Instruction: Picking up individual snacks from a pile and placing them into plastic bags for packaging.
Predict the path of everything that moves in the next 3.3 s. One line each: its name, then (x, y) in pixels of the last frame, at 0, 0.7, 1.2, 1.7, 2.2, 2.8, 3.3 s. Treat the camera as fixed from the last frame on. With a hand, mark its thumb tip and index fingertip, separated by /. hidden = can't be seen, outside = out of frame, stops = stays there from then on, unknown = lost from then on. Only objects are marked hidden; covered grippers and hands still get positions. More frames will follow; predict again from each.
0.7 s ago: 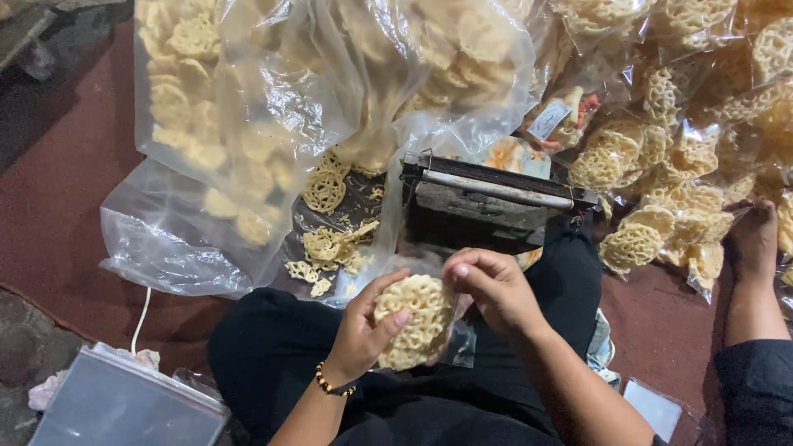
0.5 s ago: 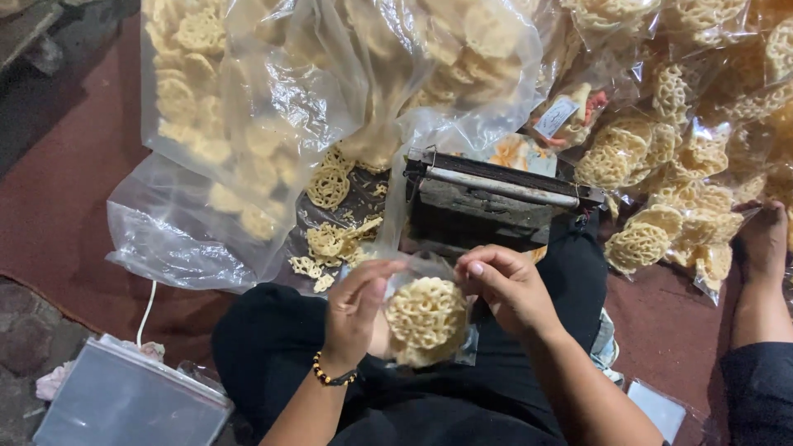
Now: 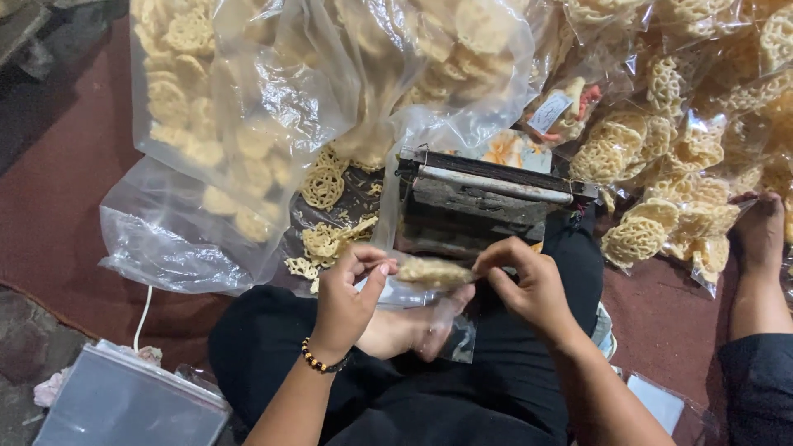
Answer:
small clear bag of lattice crackers: (432, 273) (475, 247) (473, 238) (474, 241) (449, 319) (400, 317) (560, 169)
left hand: (387, 265)/(388, 260) (451, 191)/(453, 194) (445, 182)/(446, 185) (446, 183)/(447, 186) (427, 277)/(435, 279) (399, 290)/(391, 272) (388, 264)/(399, 251)
right hand: (485, 269)/(477, 263) (532, 208)/(528, 203) (523, 195)/(521, 198) (527, 197)/(525, 196) (466, 280)/(468, 281) (410, 344)/(402, 314) (549, 241)/(548, 174)

